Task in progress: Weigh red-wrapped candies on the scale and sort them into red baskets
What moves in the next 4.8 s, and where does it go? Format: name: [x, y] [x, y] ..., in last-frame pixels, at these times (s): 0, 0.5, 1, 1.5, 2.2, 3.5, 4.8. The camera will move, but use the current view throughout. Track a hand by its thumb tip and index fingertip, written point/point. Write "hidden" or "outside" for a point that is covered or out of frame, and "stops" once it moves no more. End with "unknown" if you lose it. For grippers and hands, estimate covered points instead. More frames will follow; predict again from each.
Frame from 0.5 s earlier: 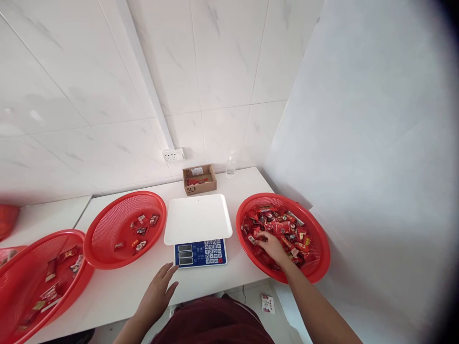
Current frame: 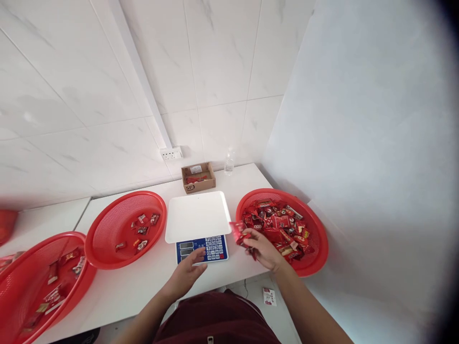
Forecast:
pinkish-red candy packet: [237, 231] [195, 241] [194, 221] stops
red and white candy: hidden hidden hidden [184, 257] [205, 218] stops
dark red candy: [251, 250] [216, 265] [206, 254] [167, 261] [156, 262] [158, 257] [159, 259]
left hand: [205, 263]/[206, 249] [198, 240]/[199, 242] [189, 234]/[196, 240] [172, 240]/[177, 248] [154, 252]/[162, 248] [161, 250]/[166, 245] [160, 252]/[165, 248]
right hand: [243, 241]/[243, 235] [209, 258]/[209, 251] [201, 245]/[204, 242] [173, 262]/[163, 248] [207, 220]/[213, 213] [264, 230]/[264, 230] unknown

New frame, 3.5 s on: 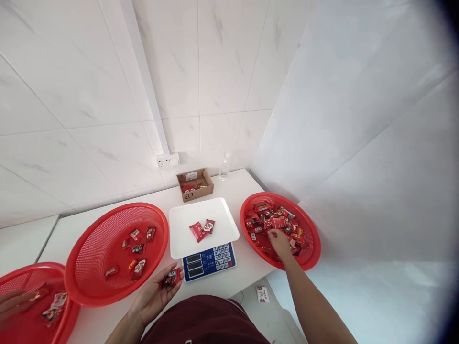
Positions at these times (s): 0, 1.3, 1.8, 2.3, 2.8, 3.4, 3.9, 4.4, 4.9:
red packet with yellow emblem: hidden hidden hidden hidden hidden [188, 260] [211, 240] [199, 219] [199, 219]
red candy with white label: hidden hidden hidden hidden hidden [174, 261] [165, 270] [161, 275] [163, 278]
dark red candy: [169, 279] [171, 281] [170, 280] [170, 281] [167, 285] [179, 280] [171, 283] [167, 292] [168, 295]
left hand: [172, 269]/[176, 263] [172, 272]/[175, 266] [172, 271]/[175, 265] [172, 271]/[175, 264] [169, 273]/[172, 268] [183, 258]/[191, 260] [173, 266]/[175, 265] [167, 277]/[169, 271] [170, 280]/[173, 275]

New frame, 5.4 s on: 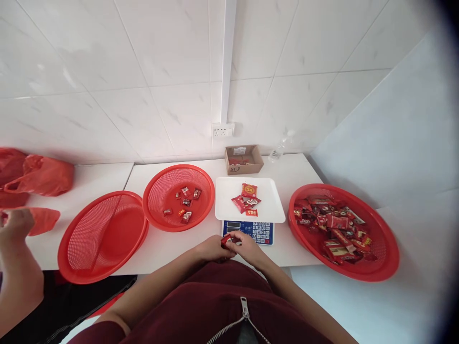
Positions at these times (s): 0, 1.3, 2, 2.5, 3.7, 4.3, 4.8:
red plastic basket: [179, 197] [179, 197] [179, 197] [179, 197] [179, 197] [180, 203] [181, 209]
dark red candy: [227, 242] hidden [214, 248] [220, 241] [269, 228] [289, 228] [289, 230]
left hand: [238, 256]/[228, 256] [229, 248]/[227, 244] [222, 247]/[220, 239] [222, 231]/[224, 230] [155, 209]/[139, 204] unknown
right hand: [227, 243]/[224, 240] [232, 245]/[230, 245] [240, 225]/[243, 229] [239, 231]/[238, 234] [272, 227]/[273, 229] [291, 226]/[290, 226] [291, 229]/[291, 229]

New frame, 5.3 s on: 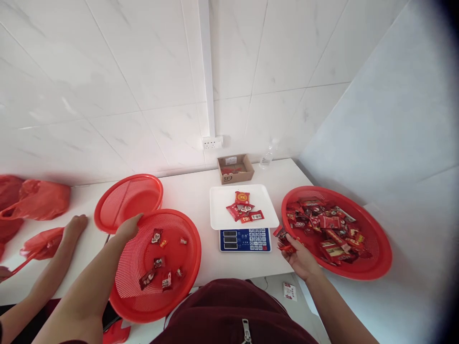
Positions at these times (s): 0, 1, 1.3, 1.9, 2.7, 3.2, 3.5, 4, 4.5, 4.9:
red plastic basket: [154, 265] [91, 262] stops
red plastic basket: [129, 203] [148, 193] [176, 193] [181, 199] [181, 199] [180, 205] [179, 207] stops
red and white candy: [245, 208] [245, 208] [245, 208] [245, 208] [248, 209] [250, 209] [248, 210] [250, 205] [175, 211] [175, 211]
small orange-red candy: [245, 219] [245, 219] [245, 219] [245, 219] [245, 219] [245, 219] [245, 219] [245, 219] [238, 218] [229, 218]
red candy with white label: [256, 216] [256, 216] [256, 216] [256, 216] hidden hidden hidden [253, 202] [187, 214] [187, 214]
dark red candy: [281, 235] [290, 233] [306, 234] hidden hidden hidden hidden hidden hidden hidden
left hand: [137, 226]/[144, 215] [158, 218]/[166, 208] [161, 223]/[171, 219] [158, 244]/[163, 221] [193, 235]/[193, 220] [186, 239]/[190, 231] [183, 241]/[188, 235] stops
right hand: [283, 235]/[284, 235] [291, 233]/[292, 234] [308, 232]/[309, 231] [257, 223]/[253, 210] [255, 212]/[250, 206] [257, 215]/[258, 207] [251, 214]/[250, 205] [246, 202]/[244, 204] [231, 215]/[235, 208] [234, 213]/[236, 211]

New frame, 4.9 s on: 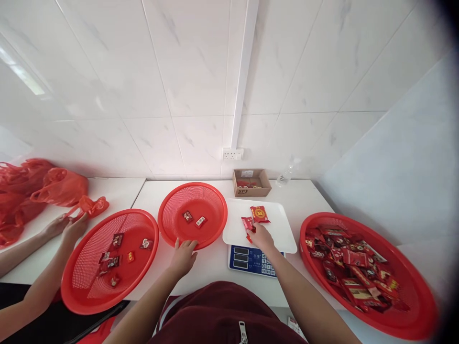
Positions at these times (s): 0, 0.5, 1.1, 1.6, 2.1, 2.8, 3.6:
red plastic basket: [193, 216] [194, 217] [193, 217] [193, 217] [192, 217] [182, 199] [194, 199]
small orange-red candy: [250, 235] [188, 210] stops
left hand: [194, 253]/[199, 246] [194, 253]/[198, 245] [194, 255]/[198, 246] [194, 255]/[198, 246] [194, 253]/[198, 246] [192, 225]/[193, 219] [240, 253]/[240, 237]
right hand: [249, 229]/[251, 227] [241, 212]/[245, 203] [263, 218]/[264, 216] [257, 223]/[260, 213] [251, 222]/[258, 217] [265, 230]/[269, 221] [328, 257]/[329, 241]

